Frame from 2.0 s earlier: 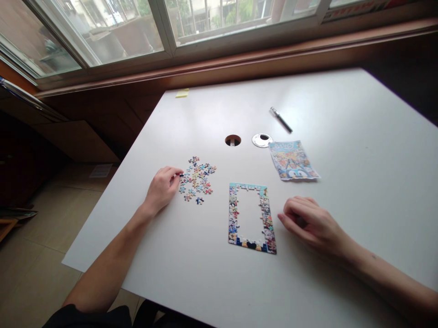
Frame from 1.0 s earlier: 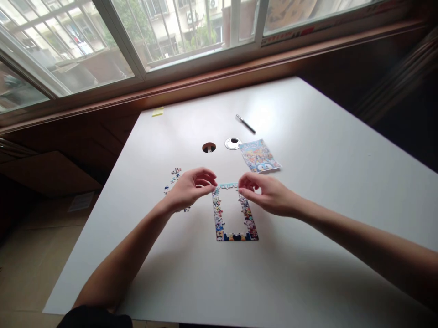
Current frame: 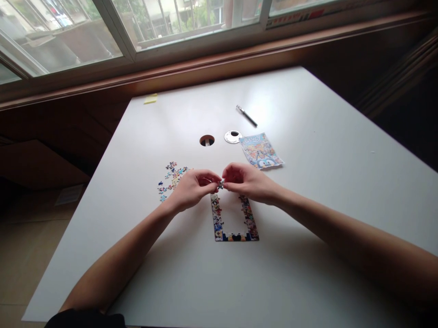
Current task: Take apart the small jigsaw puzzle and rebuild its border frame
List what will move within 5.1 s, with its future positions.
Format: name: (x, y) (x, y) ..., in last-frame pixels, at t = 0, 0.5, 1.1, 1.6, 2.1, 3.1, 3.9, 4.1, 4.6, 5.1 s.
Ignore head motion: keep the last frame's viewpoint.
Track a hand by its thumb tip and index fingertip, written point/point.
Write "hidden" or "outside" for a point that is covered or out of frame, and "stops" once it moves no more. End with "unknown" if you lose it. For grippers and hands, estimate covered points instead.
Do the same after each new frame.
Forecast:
left hand: (221, 186)/(223, 184) (220, 183)/(217, 180) (212, 188)/(216, 186) (213, 189)/(216, 188) (213, 190)/(216, 188) (216, 192)/(223, 194) (218, 193)/(218, 198) (213, 185)/(215, 187) (168, 175)/(167, 174) (164, 179)/(166, 179)
right hand: (223, 186)/(225, 182) (223, 184)/(224, 182) (225, 188)/(225, 186) (224, 188)/(223, 186) (223, 188)/(223, 187) (229, 192)/(222, 194) (231, 190)/(228, 194) (230, 189)/(224, 192) (235, 184)/(232, 186) (246, 182)/(253, 185)

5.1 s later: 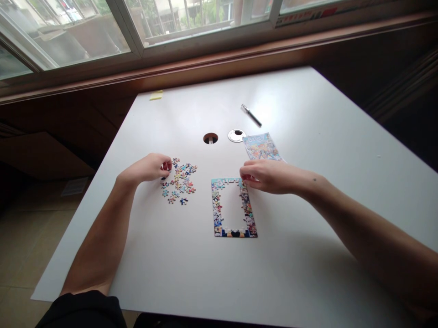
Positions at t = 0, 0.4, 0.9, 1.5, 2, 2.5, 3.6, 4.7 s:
pale blue patterned jigsaw piece: hidden hidden (168, 171) (214, 177) (222, 183) (229, 190) (231, 190) (230, 186)
left hand: (167, 174)/(169, 174) (166, 174)/(170, 170) (168, 175)/(168, 174) (215, 177)/(214, 173) (225, 181)/(222, 178) (232, 190)/(228, 190) (234, 188)/(227, 188) (219, 184)/(224, 183)
right hand: (247, 180)/(254, 184) (247, 183)/(255, 184) (248, 183)/(256, 184) (236, 180)/(236, 178) (225, 186)/(226, 181) (232, 192)/(236, 191) (234, 193)/(235, 191) (236, 183)/(235, 185)

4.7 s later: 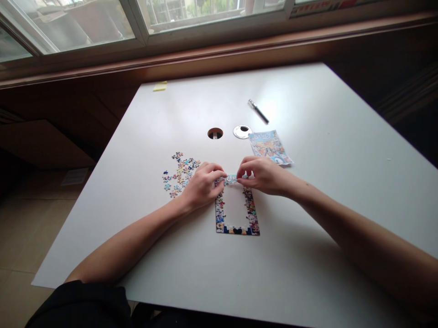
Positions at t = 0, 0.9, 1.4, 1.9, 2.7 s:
left hand: (223, 180)/(228, 179) (225, 182)/(228, 181) (226, 187)/(231, 185) (227, 191)/(229, 187) (225, 186)/(232, 187)
right hand: (240, 180)/(239, 182) (238, 182)/(238, 184) (239, 182)/(239, 183) (241, 182)/(237, 185) (247, 185)/(238, 191)

